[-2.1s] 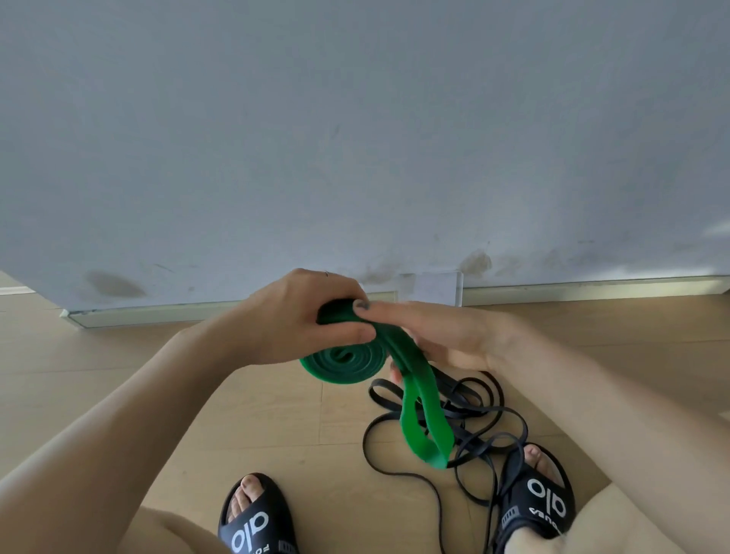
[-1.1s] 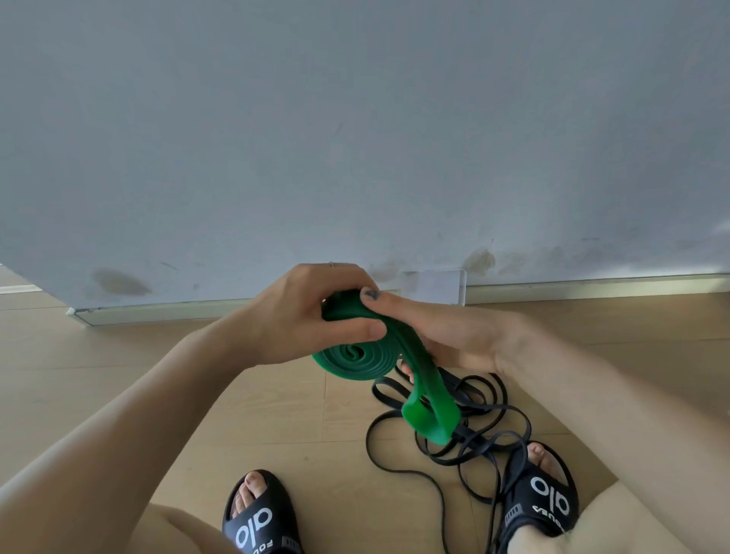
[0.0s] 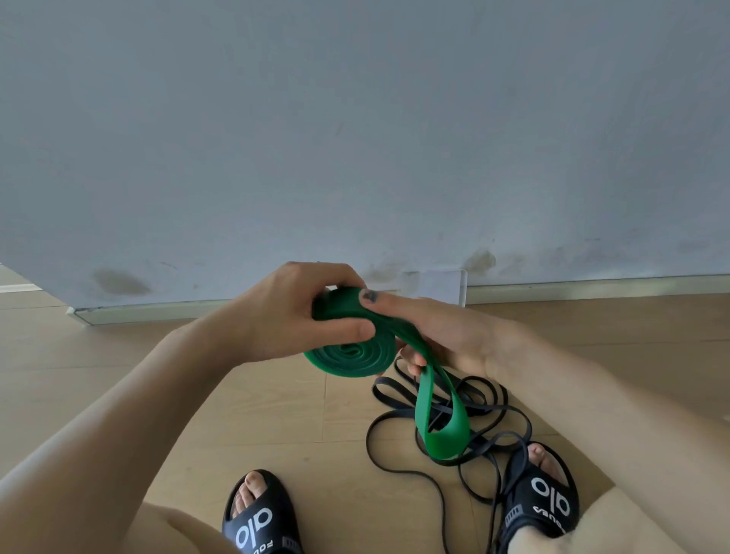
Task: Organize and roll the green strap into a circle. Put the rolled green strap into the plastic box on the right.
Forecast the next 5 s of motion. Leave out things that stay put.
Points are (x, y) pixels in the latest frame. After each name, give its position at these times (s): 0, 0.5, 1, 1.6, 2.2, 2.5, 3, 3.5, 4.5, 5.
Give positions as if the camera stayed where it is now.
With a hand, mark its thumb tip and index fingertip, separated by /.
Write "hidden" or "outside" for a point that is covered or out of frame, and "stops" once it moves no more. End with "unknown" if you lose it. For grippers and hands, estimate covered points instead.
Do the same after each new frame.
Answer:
green strap: (360, 343) (363, 367) (358, 358) (364, 287) (406, 285) (402, 289) (449, 306) (429, 324) (427, 330) (427, 330)
wide black strap: (470, 411) (470, 411) (470, 411) (470, 411) (470, 411) (470, 411) (470, 411) (470, 411) (470, 411) (459, 309)
left hand: (369, 322)/(365, 306) (382, 342)/(375, 328) (385, 329)/(375, 326) (362, 232)/(369, 259) (379, 259)/(396, 284) (374, 274)/(390, 294) (430, 307)/(403, 299) (435, 338)/(414, 317) (409, 344)/(407, 332) (414, 370)/(432, 346)
right hand: (355, 294)/(353, 338) (351, 316)/(359, 360) (360, 298)/(363, 354) (411, 256)/(389, 263) (439, 266)/(445, 259) (427, 283)/(434, 270) (465, 302)/(473, 305) (441, 321)/(444, 319) (450, 338)/(451, 329) (428, 360)/(430, 367)

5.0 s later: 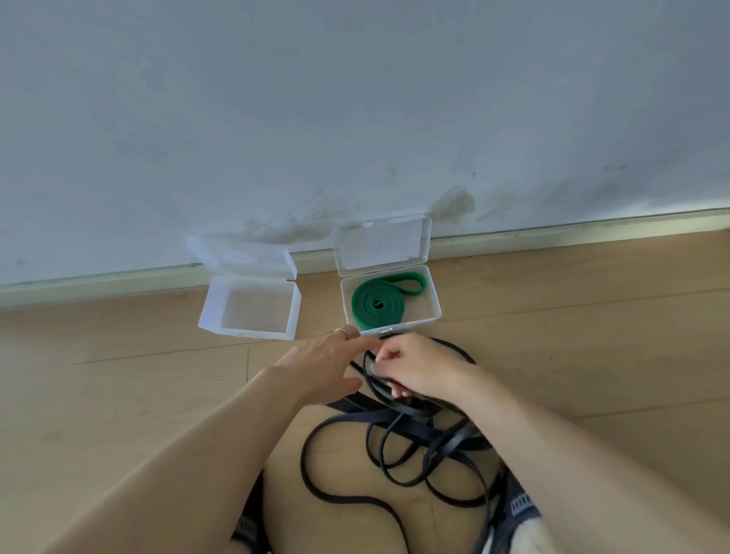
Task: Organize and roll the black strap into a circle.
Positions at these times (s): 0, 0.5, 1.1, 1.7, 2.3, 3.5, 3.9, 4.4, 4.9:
wide black strap: (405, 409) (395, 354) (391, 396) (307, 360) (290, 331) (417, 197) (333, 247) (355, 236) (400, 311)
thin black strap: (394, 468) (388, 516) outside (370, 515) (383, 547) (302, 542) outside (275, 549) (267, 545)
left hand: (358, 376)/(384, 337) (355, 369)/(342, 342) (504, 457)/(403, 421) (354, 341)/(321, 327) (296, 363)/(281, 371) (213, 338)/(223, 358) (261, 336)/(297, 365) (244, 361)/(222, 369) (200, 291)/(201, 336)
right hand: (375, 365)/(378, 375) (312, 381)/(311, 374) unknown

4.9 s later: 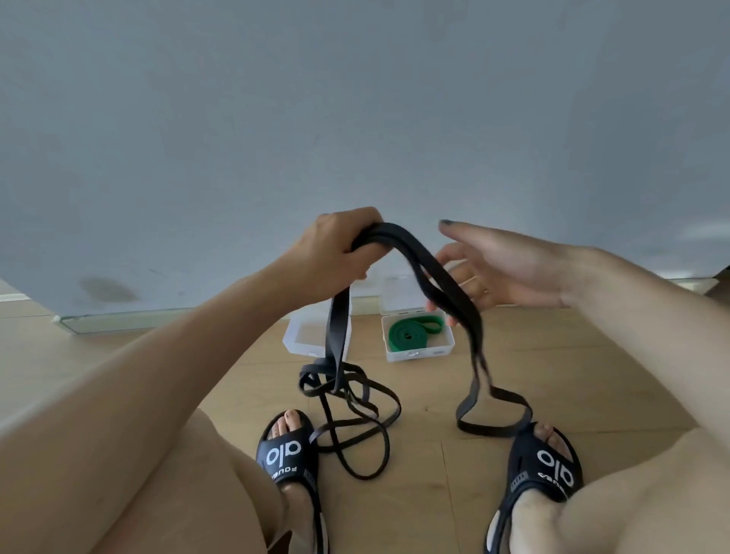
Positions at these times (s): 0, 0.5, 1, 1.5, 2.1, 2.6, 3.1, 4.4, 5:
wide black strap: (422, 260) (460, 247) (449, 302) (463, 302) (472, 300) (497, 337) (534, 342) (509, 320) (509, 326)
thin black strap: (351, 411) (364, 424) (367, 409) (357, 399) (379, 405) (369, 355) (357, 342) (306, 396) (316, 402)
left hand: (378, 239)/(375, 251) (382, 294)/(377, 298) (406, 272)/(392, 268) (383, 358)/(359, 345) (398, 359)/(385, 337) (372, 319)/(382, 295) (332, 290)/(327, 284) (301, 384)/(294, 343) unknown
right hand: (438, 233)/(426, 288) (428, 229)/(458, 260) (382, 253)/(401, 296) (396, 232)/(388, 271) (410, 239)/(401, 263) (430, 307)/(446, 323) (476, 338)/(485, 342) (439, 290)/(441, 315) (442, 301)/(441, 328)

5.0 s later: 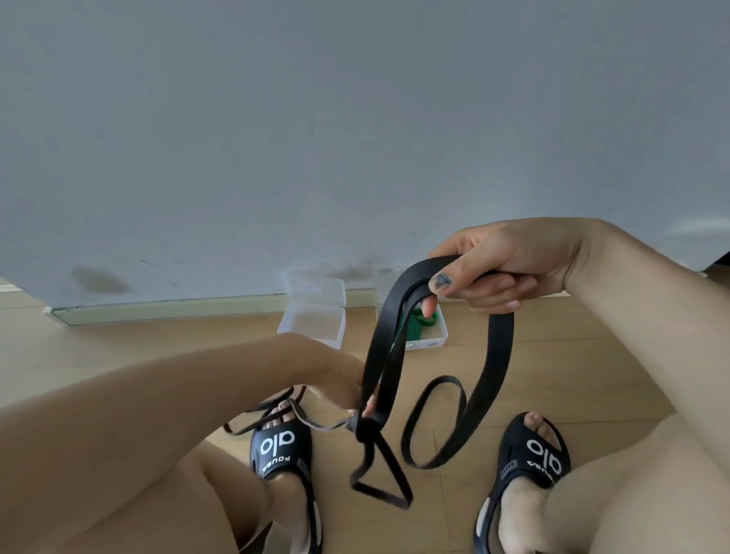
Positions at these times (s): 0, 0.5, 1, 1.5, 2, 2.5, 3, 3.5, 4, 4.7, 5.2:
wide black strap: (497, 314) (509, 334) (497, 386) (505, 369) (471, 332) (459, 316) (478, 304) (415, 328) (485, 298) (487, 297) (470, 308)
thin black strap: (308, 390) (316, 395) (325, 350) (300, 425) (308, 415) stops
right hand: (432, 289)/(430, 316) (435, 321)/(435, 342) (450, 396)/(458, 384) (449, 358)/(460, 355) (404, 280)/(432, 314) (391, 262)/(414, 288) (417, 249)/(447, 268) (371, 231)/(375, 283) (414, 248)/(429, 261) (432, 244)/(446, 251) (423, 270)/(431, 298)

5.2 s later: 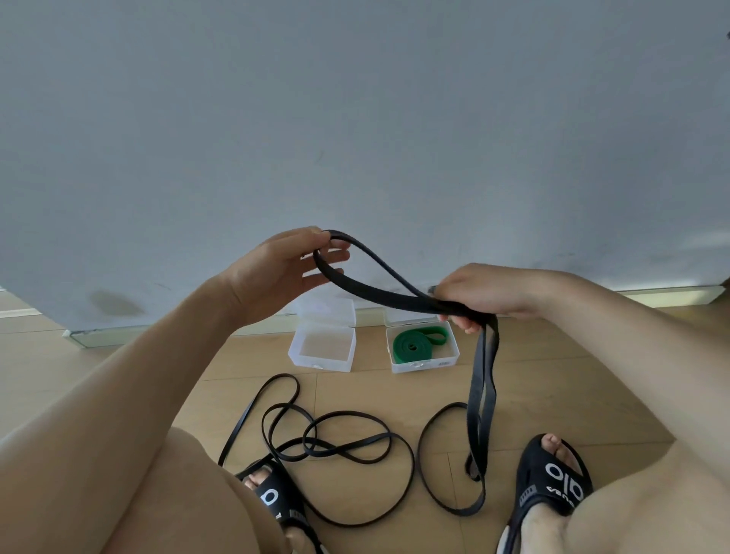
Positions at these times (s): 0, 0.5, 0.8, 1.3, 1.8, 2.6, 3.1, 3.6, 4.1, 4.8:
wide black strap: (481, 331) (386, 377) (389, 368) (392, 365) (397, 358) (398, 356) (410, 349) (391, 354) (402, 349) (401, 351)
left hand: (328, 237)/(336, 251) (401, 274)/(400, 277) (408, 281)/(402, 278) (403, 269)/(385, 257) (396, 260)/(386, 253) (398, 266)/(388, 252) (400, 239)/(394, 234) (388, 237)/(378, 230) (399, 243)/(392, 228) (387, 250)/(377, 245)
right hand: (433, 293)/(442, 321) (404, 250)/(401, 269) (391, 265)/(401, 269) (396, 242)/(399, 246) (401, 241)/(401, 238) (396, 243)/(401, 240) (401, 230)/(405, 230) (400, 232)/(394, 252) (390, 236)/(388, 241) (383, 243)/(383, 248)

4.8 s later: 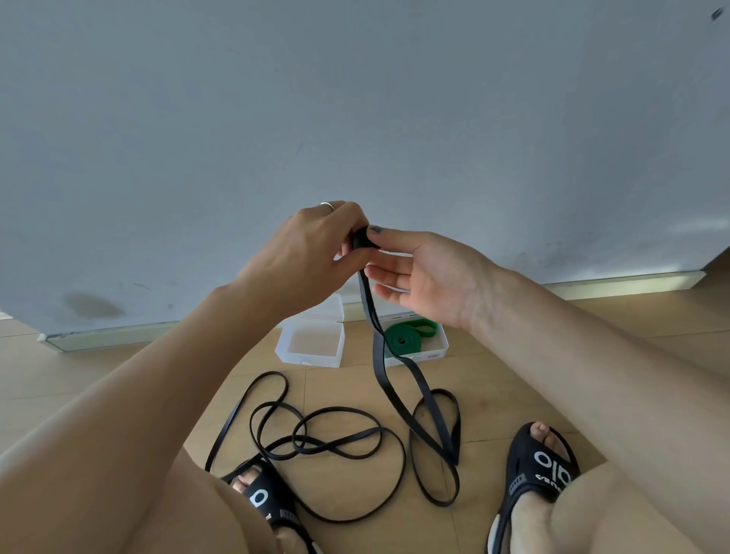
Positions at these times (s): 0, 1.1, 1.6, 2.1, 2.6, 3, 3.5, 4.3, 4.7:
wide black strap: (386, 348) (381, 358) (377, 355) (379, 348) (383, 351) (385, 347) (379, 348) (372, 351) (366, 328)
left hand: (369, 245)/(359, 239) (355, 262)/(356, 254) (365, 250)/(360, 238) (374, 237)/(362, 236) (375, 240)/(366, 238) (384, 246)/(378, 231) (378, 240)/(367, 236) (375, 250)/(362, 244) (360, 223)/(359, 236)
right hand: (365, 237)/(365, 243) (377, 265)/(395, 269) (353, 248)/(350, 263) (365, 233)/(351, 244) (358, 252)/(384, 263) (375, 229)/(395, 219) (373, 229)/(379, 229) (364, 240)/(362, 243) (365, 195)/(323, 266)

